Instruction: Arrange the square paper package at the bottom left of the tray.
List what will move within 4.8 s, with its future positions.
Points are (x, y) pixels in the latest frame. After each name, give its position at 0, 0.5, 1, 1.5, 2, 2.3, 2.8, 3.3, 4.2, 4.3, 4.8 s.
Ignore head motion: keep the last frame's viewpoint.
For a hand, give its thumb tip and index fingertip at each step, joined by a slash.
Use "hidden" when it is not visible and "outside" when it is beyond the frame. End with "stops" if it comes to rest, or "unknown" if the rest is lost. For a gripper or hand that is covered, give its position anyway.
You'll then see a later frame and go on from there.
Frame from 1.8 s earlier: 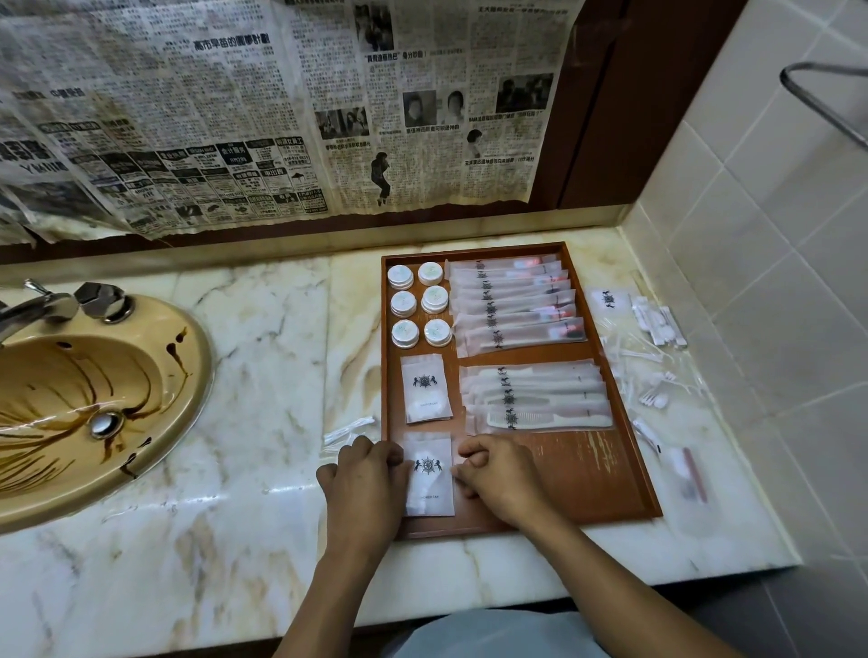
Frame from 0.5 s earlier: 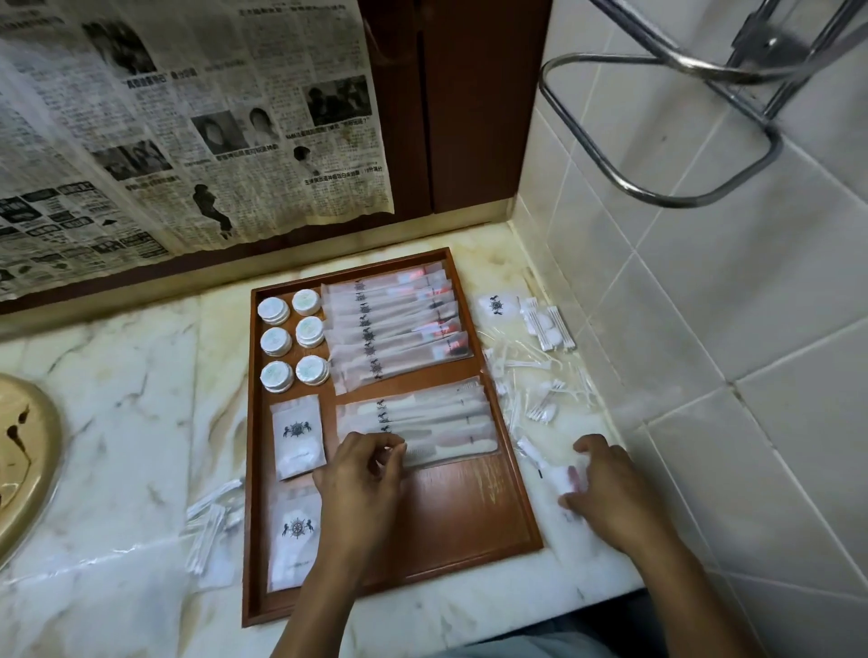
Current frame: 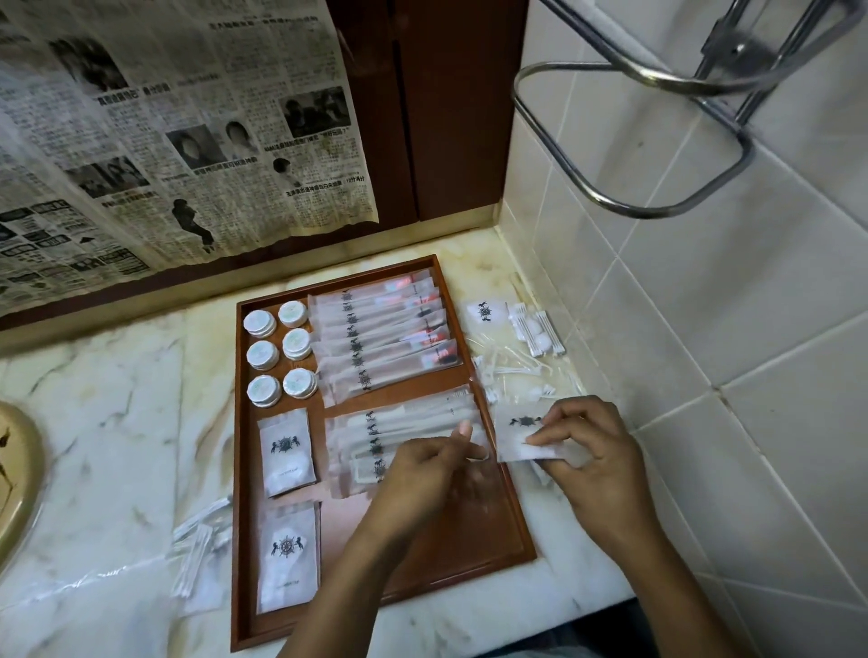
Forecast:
square white sachet with black crest: (532, 430) (471, 455) (454, 475) (400, 497) (343, 529) (294, 570) (258, 581) (254, 578) (252, 579) (253, 577) (263, 568)
left hand: (467, 424)/(486, 459) (460, 424)/(464, 448) (433, 472)/(433, 483) (385, 494)/(384, 496) (334, 525)/(334, 532) (287, 560)/(284, 582) (252, 578)/(244, 604) (255, 566)/(252, 574) (263, 558)/(248, 584) (260, 557)/(244, 592) (277, 510)/(280, 514)
right hand: (531, 455)/(531, 441) (532, 453)/(521, 422) (485, 442)/(483, 438) (430, 488)/(426, 487) (378, 514)/(383, 520) (335, 554)/(337, 565) (301, 558)/(310, 570) (299, 555)/(303, 563) (295, 553)/(305, 560) (300, 554)/(305, 559) (395, 487)/(384, 482)

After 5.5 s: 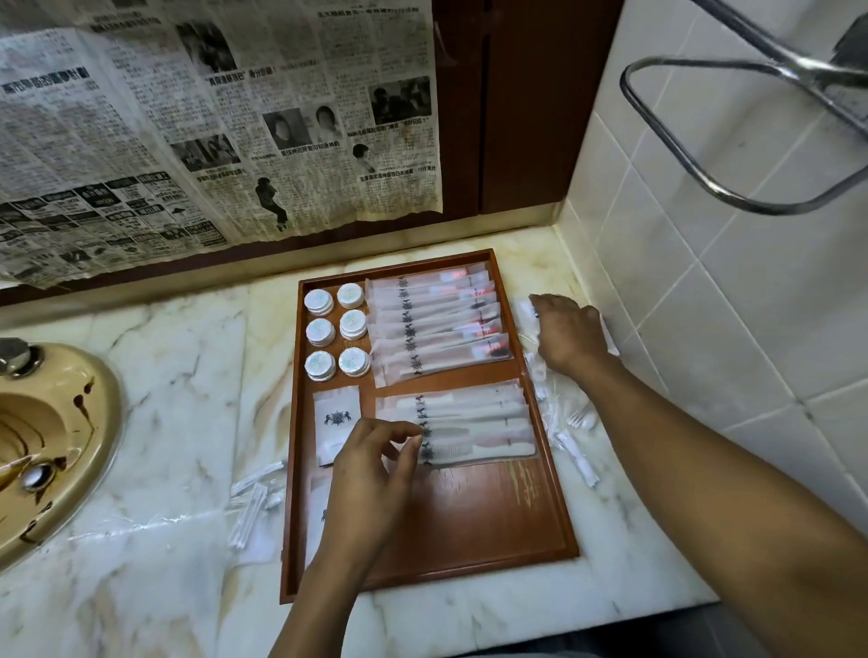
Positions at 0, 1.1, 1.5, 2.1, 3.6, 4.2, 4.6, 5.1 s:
square white sachet with black crest: (528, 316) (492, 376) (457, 404) (442, 443) (324, 425) (334, 419) stops
left hand: (414, 439)/(421, 436) (476, 408)/(475, 389) (443, 423)/(449, 419) (412, 454)/(409, 479) (304, 434)/(308, 440) (312, 426)/(303, 435) (314, 433)/(311, 435) (312, 434)/(312, 434)
right hand: (548, 338)/(536, 296) (499, 368)/(494, 382) (465, 403)/(462, 401) (451, 400)/(452, 411) (339, 425)/(341, 432) (346, 419)/(364, 424) (342, 426)/(363, 430) (338, 427)/(359, 432)

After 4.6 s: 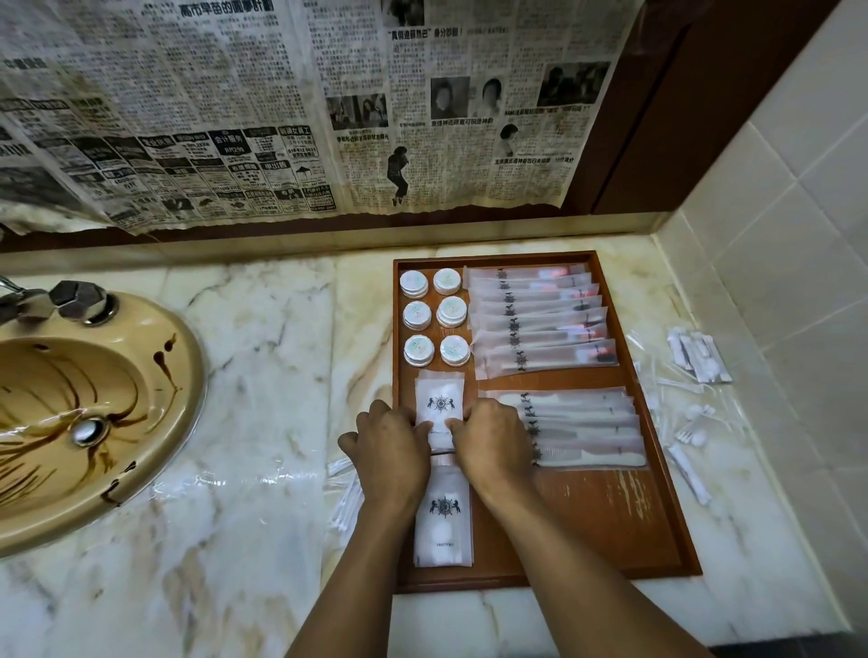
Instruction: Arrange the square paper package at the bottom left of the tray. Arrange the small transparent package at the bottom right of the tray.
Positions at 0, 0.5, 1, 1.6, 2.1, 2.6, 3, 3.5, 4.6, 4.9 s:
floss pick in clear wrapper: hidden hidden hidden hidden hidden hidden hidden hidden (716, 425) (701, 451)
left hand: (420, 420)/(412, 421) (417, 421)/(413, 420) (368, 449)/(371, 435) (357, 467)/(345, 445) (397, 443)/(396, 428) (505, 427)/(518, 421) (554, 450)/(567, 442) (635, 442)/(649, 434) (755, 423)/(744, 419) (739, 460)/(745, 451)
right hand: (450, 416)/(469, 422) (450, 417)/(467, 424) (467, 435)/(477, 443) (499, 466)/(496, 454) (600, 449)/(597, 438) (737, 457)/(740, 410) (727, 460)/(718, 445) (758, 452)/(753, 442) (777, 457)/(765, 467) (785, 451)/(773, 464)

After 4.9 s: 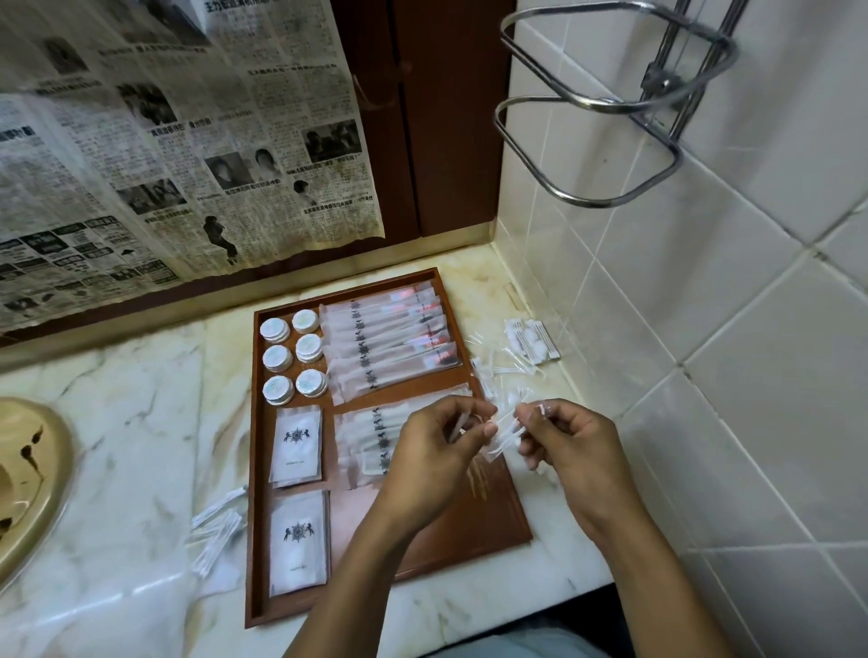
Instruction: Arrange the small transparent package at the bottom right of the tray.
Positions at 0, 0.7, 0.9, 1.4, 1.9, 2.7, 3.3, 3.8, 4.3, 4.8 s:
floss pick in clear wrapper: (507, 429) (421, 460) (415, 464) (374, 506) (344, 535) (353, 540) stops
floss pick in clear wrapper: (461, 425) (371, 468) (362, 474) hidden hidden hidden hidden hidden hidden hidden
pile of wrapped white combs: (382, 437) (382, 437) (382, 437) (382, 437) (382, 437) (385, 439) (401, 433) (399, 422) stops
left hand: (492, 425)/(495, 416) (411, 452)/(413, 458) (405, 460)/(407, 463) (270, 471)/(299, 481) (209, 477)/(245, 488) (317, 485)/(313, 452) (368, 466)/(363, 408) (364, 452)/(361, 397) stops
right hand: (522, 409)/(518, 422) (440, 444)/(438, 440) (431, 453)/(430, 451) (398, 493)/(392, 500) (375, 523)/(362, 535) (411, 479)/(411, 429) (433, 454)/(418, 398) (432, 444)/(418, 388) stops

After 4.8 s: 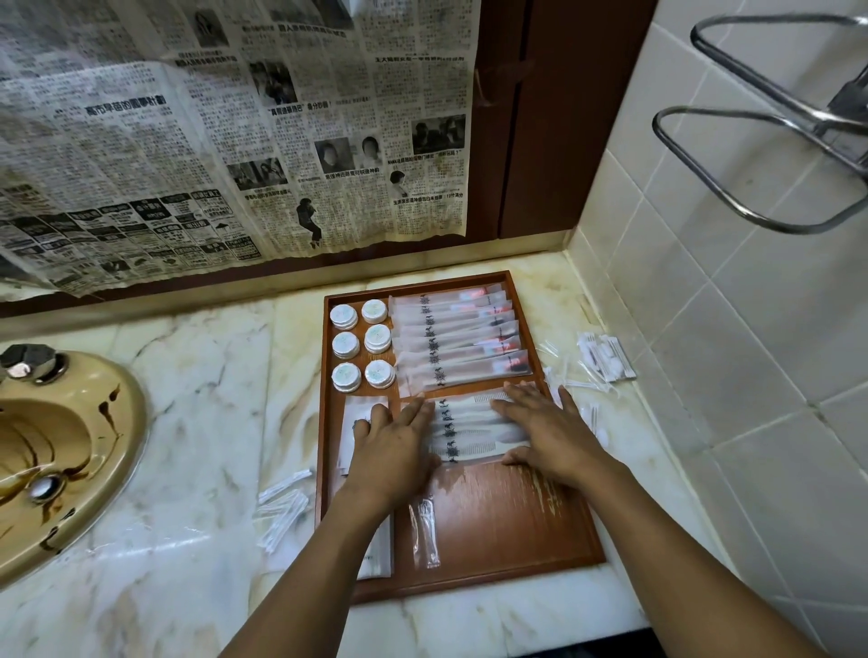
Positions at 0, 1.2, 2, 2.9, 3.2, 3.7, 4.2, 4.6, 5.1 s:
floss pick in clear wrapper: hidden hidden (624, 405) (569, 449) (570, 447) (513, 458) (459, 491) (460, 536) (451, 530)
left hand: (439, 448)/(430, 394) (431, 425)/(462, 438) (513, 408)/(512, 445) (547, 437)/(559, 435) (537, 448)/(534, 451) (503, 445)/(496, 453) (450, 489)/(446, 499) (345, 482)/(345, 495) (314, 486)/(347, 460)
right hand: (501, 452)/(493, 392) (594, 456)/(590, 438) (632, 409)/(622, 411) (576, 455)/(575, 479) (575, 426)/(562, 440) (521, 440)/(515, 446) (472, 480)/(470, 479) (472, 519)/(465, 528) (463, 520)/(461, 525)

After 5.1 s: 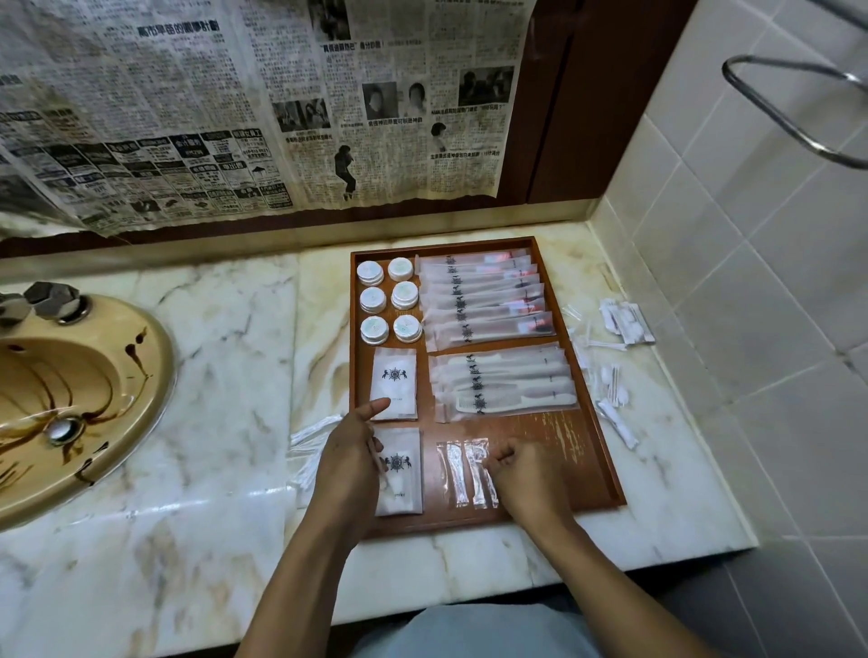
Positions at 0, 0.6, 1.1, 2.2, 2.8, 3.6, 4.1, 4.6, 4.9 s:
floss pick in clear wrapper: (377, 459) (365, 440) (421, 435) (482, 446) (491, 429) (501, 429) (497, 449) (507, 469) (503, 469)
left hand: (354, 424)/(385, 401) (354, 417)/(380, 393) (402, 417)/(404, 397) (463, 427)/(463, 430) (480, 446)/(481, 414) (502, 446)/(494, 453) (486, 422)/(485, 427) (457, 455)/(459, 431) (450, 489)/(447, 448)
right hand: (490, 465)/(489, 470) (479, 460)/(481, 462) (460, 432)/(455, 440) (491, 453)/(499, 455) (511, 435)/(513, 429) (501, 432)/(508, 435) (500, 449)/(502, 456) (513, 462)/(520, 473) (513, 461)/(522, 463)

